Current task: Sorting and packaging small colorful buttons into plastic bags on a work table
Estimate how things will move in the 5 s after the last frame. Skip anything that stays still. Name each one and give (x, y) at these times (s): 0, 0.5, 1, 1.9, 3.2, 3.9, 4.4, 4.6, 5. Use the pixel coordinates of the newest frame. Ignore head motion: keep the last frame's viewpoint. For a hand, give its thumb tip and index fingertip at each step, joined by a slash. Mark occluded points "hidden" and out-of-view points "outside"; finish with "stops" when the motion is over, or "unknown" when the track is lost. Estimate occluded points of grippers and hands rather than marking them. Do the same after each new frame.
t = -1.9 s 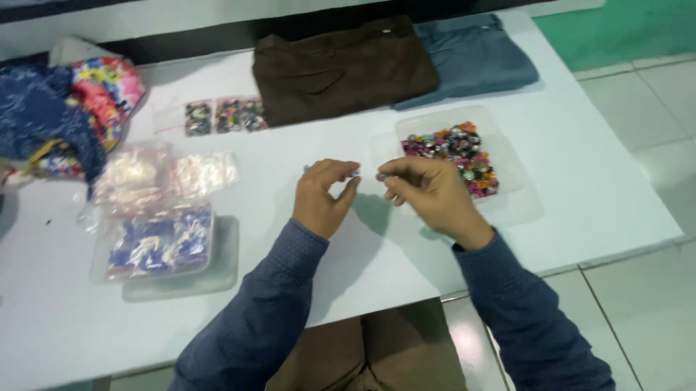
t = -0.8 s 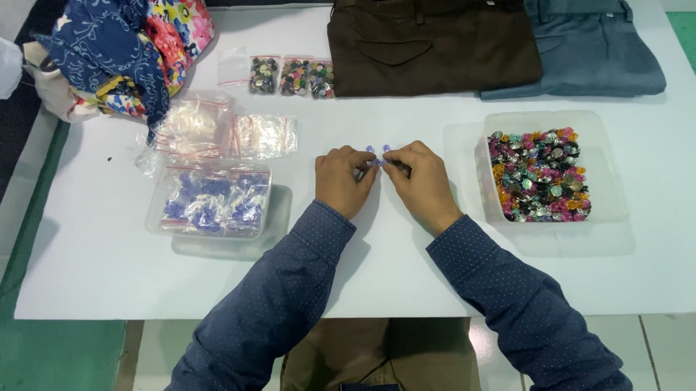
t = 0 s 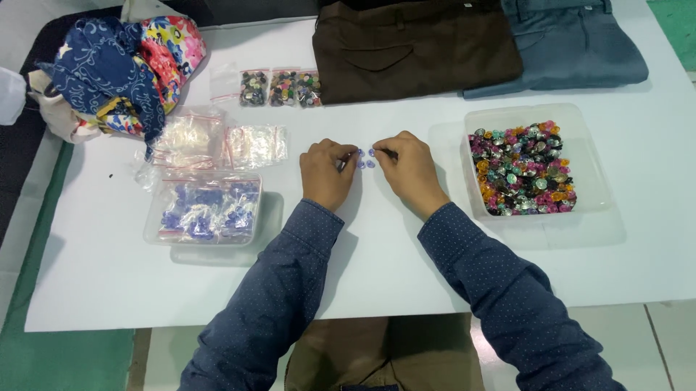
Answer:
left hand: (354, 158)/(355, 153) (361, 163)/(360, 156) (466, 168)/(493, 157) (484, 163)/(481, 161) (510, 162)/(519, 162) (497, 130)/(519, 113) (497, 135)/(513, 126) (503, 136)/(511, 132) (507, 129)/(519, 123)
right hand: (381, 151)/(376, 147) (394, 174)/(392, 162) (540, 196)/(523, 194) (588, 156)/(563, 134) (575, 170)/(563, 158) (488, 186)/(483, 162) (555, 155)/(547, 137) (525, 155)/(528, 127) (558, 156)/(547, 134)

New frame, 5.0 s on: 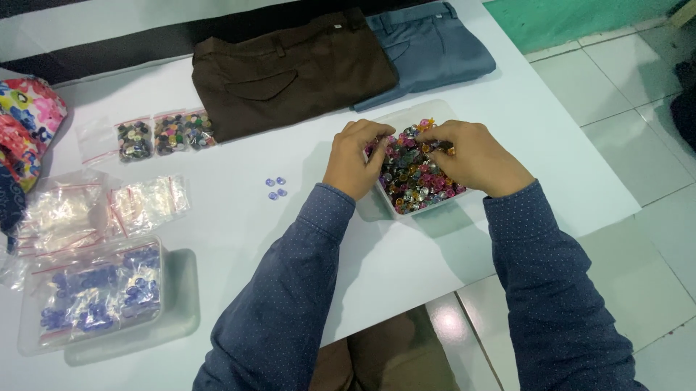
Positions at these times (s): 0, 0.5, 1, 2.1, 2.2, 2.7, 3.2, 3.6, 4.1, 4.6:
left hand: (387, 137)/(395, 130) (387, 145)/(395, 134) (385, 146)/(390, 133) (267, 214)/(272, 208) (267, 215)/(270, 205) (269, 217)/(264, 200) (262, 209)/(258, 189) (262, 207)/(258, 188) (308, 206)/(318, 194) (415, 144)/(423, 140)
right hand: (433, 153)/(421, 134) (422, 145)/(417, 139) (414, 152)/(405, 140) (285, 209)/(276, 206) (284, 208)/(276, 203) (281, 208)/(272, 196) (282, 198)/(275, 195) (288, 200)/(281, 196) (358, 215)/(345, 199) (459, 147)/(446, 146)

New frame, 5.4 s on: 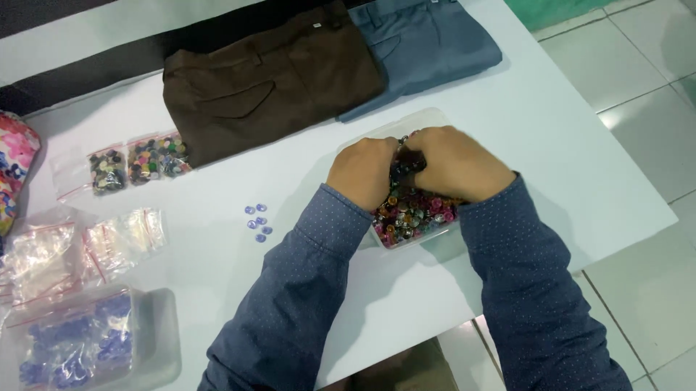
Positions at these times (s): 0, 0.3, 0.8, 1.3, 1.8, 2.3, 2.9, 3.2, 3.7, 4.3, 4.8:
left hand: (376, 167)/(385, 158) (377, 173)/(382, 169) (375, 172)/(380, 168) (375, 171)/(387, 159) (377, 175)/(385, 170) (373, 177)/(382, 170) (381, 195)/(384, 189) (387, 199)/(385, 187) (417, 204)/(418, 206) (369, 195)/(376, 186) (381, 209)/(384, 194)
right hand: (418, 174)/(405, 160) (423, 180)/(413, 172) (426, 180)/(414, 173) (418, 147)/(405, 142) (416, 155)/(411, 160) (416, 172)/(407, 166) (432, 215)/(426, 201) (428, 181)/(412, 164) (457, 211)/(442, 201) (422, 197)/(415, 174) (423, 213)/(410, 186)

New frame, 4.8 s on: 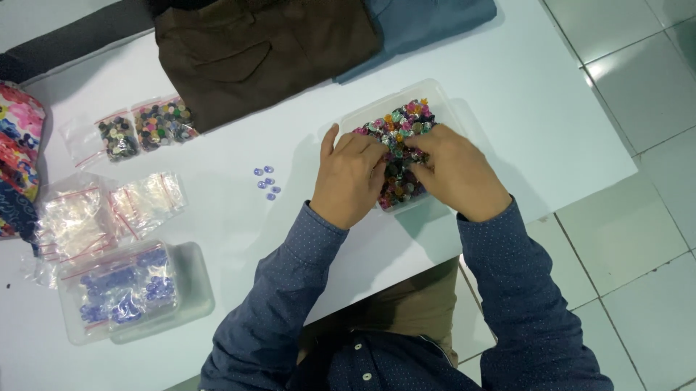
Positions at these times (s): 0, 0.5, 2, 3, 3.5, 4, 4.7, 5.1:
left hand: (381, 164)/(384, 150) (381, 173)/(380, 157) (369, 145)/(376, 129) (391, 119)/(396, 108) (383, 119)/(387, 108) (376, 124)/(383, 119) (367, 145)/(375, 142) (377, 157)/(379, 154)
right hand: (418, 167)/(407, 143) (406, 167)/(397, 156) (400, 129)/(383, 122) (408, 110)/(395, 120) (443, 106)/(438, 93) (421, 146)/(404, 132) (431, 153)/(416, 125) (415, 131)/(407, 119)

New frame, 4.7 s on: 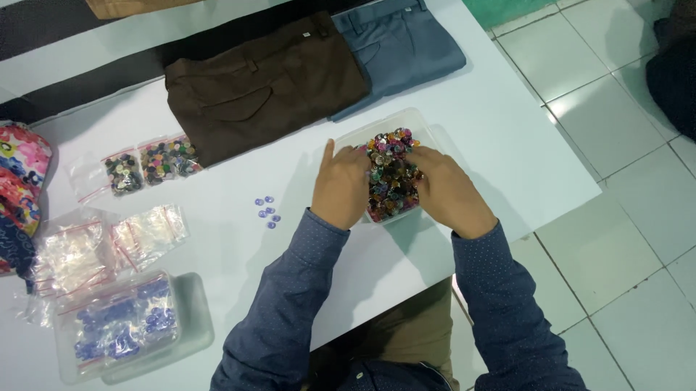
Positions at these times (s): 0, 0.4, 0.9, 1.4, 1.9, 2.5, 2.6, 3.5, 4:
purple button: hidden hidden hidden hidden hidden (371, 170) (353, 178) (271, 233) (272, 236)
purple button: hidden hidden hidden hidden hidden (379, 169) (372, 175) (276, 231) (277, 232)
left hand: (360, 174)/(367, 171) (369, 185)/(370, 182) (366, 182)/(372, 177) (366, 181)/(369, 178) (368, 187)/(369, 181) (365, 184)/(368, 173) (350, 193)/(352, 182) (270, 244)/(262, 237) (269, 242)/(264, 238)
right hand: (418, 179)/(403, 156) (402, 160)/(395, 151) (397, 186)/(391, 179) (411, 170)/(408, 162) (395, 158)/(391, 148) (385, 178)/(381, 168) (371, 183)/(368, 173) (270, 238)/(268, 233) (273, 239)/(269, 233)

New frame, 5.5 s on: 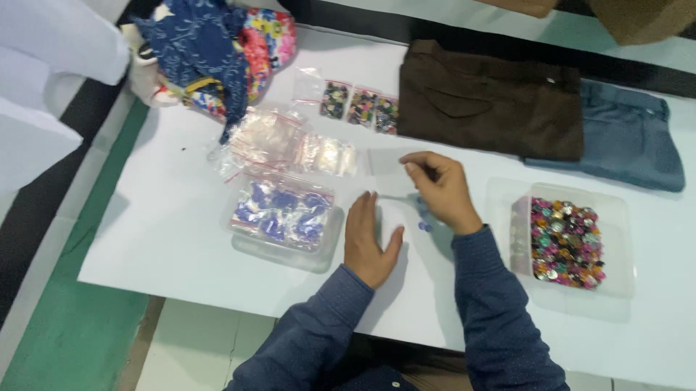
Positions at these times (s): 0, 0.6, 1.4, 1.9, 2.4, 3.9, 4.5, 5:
purple button: (427, 228) (427, 228) (427, 228) hidden hidden (424, 225) (437, 204) hidden
small clear zip bag: (387, 162) (463, 156) (451, 163) (429, 188) (430, 187) (425, 199) (427, 203) (422, 193)
left hand: (400, 228)/(373, 194) (436, 160)/(434, 159) (442, 184)/(459, 172) (441, 203)/(438, 195) (436, 196)/(429, 192) (428, 210)/(426, 181) (431, 215)/(429, 185) (428, 204)/(419, 173)
right hand: (409, 165)/(402, 158) (478, 156)/(496, 146) (453, 189)/(451, 187) (437, 216)/(440, 192) (439, 209)/(447, 188) (434, 236)/(433, 222) (450, 212)/(448, 203) (426, 218)/(439, 203)

